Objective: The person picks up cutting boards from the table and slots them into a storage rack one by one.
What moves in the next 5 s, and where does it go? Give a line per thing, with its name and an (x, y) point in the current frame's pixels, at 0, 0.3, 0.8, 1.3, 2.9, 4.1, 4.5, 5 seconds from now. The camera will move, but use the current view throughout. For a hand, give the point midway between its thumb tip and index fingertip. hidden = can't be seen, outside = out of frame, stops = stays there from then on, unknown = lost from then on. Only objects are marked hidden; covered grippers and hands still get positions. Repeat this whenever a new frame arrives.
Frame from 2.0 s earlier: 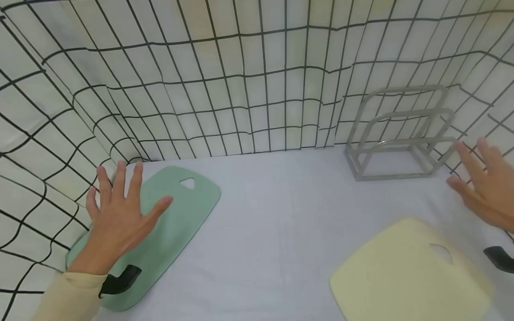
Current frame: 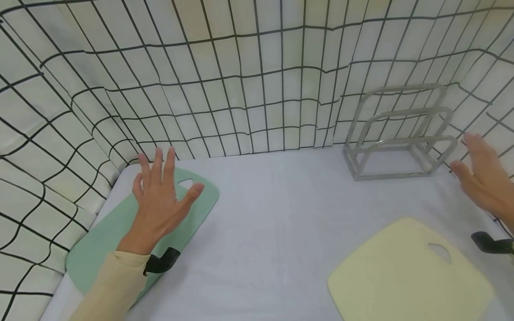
right hand: (448, 146) (445, 144) (450, 140) (454, 139) (446, 136) (448, 130) (446, 128) (440, 126)

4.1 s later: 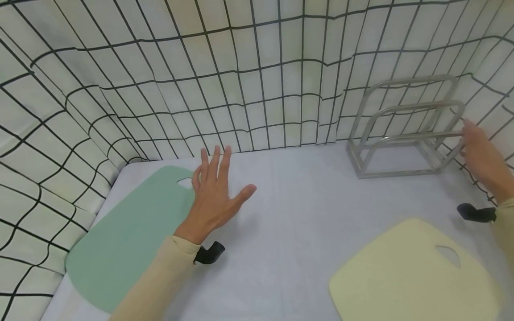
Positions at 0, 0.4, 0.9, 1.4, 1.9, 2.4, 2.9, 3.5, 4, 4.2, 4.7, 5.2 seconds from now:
metal wire cutting board rack: (406, 129) (406, 129) (406, 129) (406, 129) (405, 129) (404, 129) (396, 131) (394, 133) stops
right hand: (459, 125) (457, 123) (451, 121) (449, 120) (448, 121) (446, 123) (436, 128) (434, 127) stops

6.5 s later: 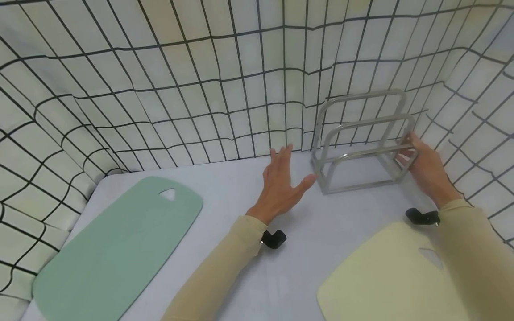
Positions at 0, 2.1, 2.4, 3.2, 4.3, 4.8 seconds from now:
left hand: (293, 160) (319, 153) (319, 153) (318, 156) (314, 156) (313, 157)

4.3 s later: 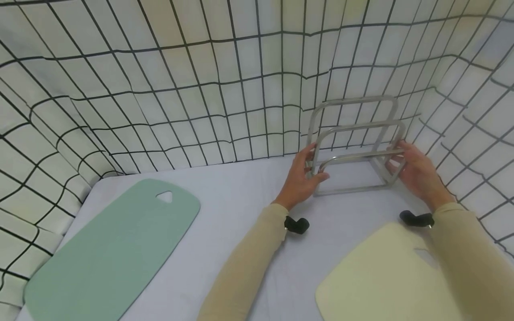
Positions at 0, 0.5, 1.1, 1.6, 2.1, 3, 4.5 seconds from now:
metal wire cutting board rack: (355, 147) (354, 148) (353, 148) (352, 149) (351, 149) (350, 150) (343, 150)
left hand: (312, 158) (311, 159) (310, 160) (308, 161) (307, 161) (306, 162) (300, 161)

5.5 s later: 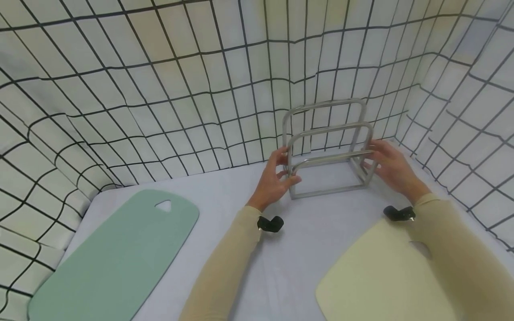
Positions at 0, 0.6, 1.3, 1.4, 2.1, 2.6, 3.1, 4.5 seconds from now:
metal wire cutting board rack: (327, 150) (323, 150) (319, 151) (317, 152) (312, 152) (310, 152) (309, 152) (305, 152)
left hand: (285, 163) (282, 164) (276, 165) (275, 166) (270, 167) (267, 167) (266, 168) (263, 166)
right hand: (358, 148) (354, 149) (349, 149) (348, 149) (341, 149) (339, 151) (337, 151) (334, 149)

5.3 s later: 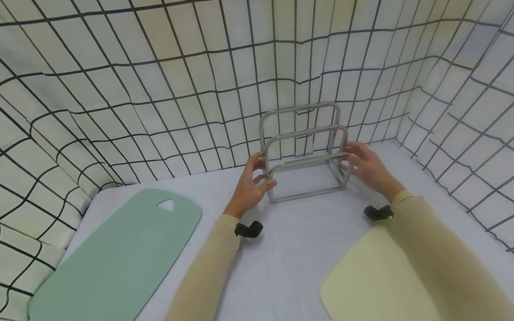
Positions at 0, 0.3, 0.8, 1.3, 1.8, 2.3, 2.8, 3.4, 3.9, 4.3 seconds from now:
metal wire cutting board rack: (304, 153) (302, 153) (300, 153) (298, 154) (294, 155) (293, 156) (290, 156) (289, 157) stops
left hand: (262, 167) (261, 167) (257, 169) (255, 169) (252, 170) (250, 170) (248, 172) (245, 172) stops
right hand: (333, 151) (331, 151) (329, 152) (327, 153) (323, 153) (322, 154) (320, 155) (318, 157) stops

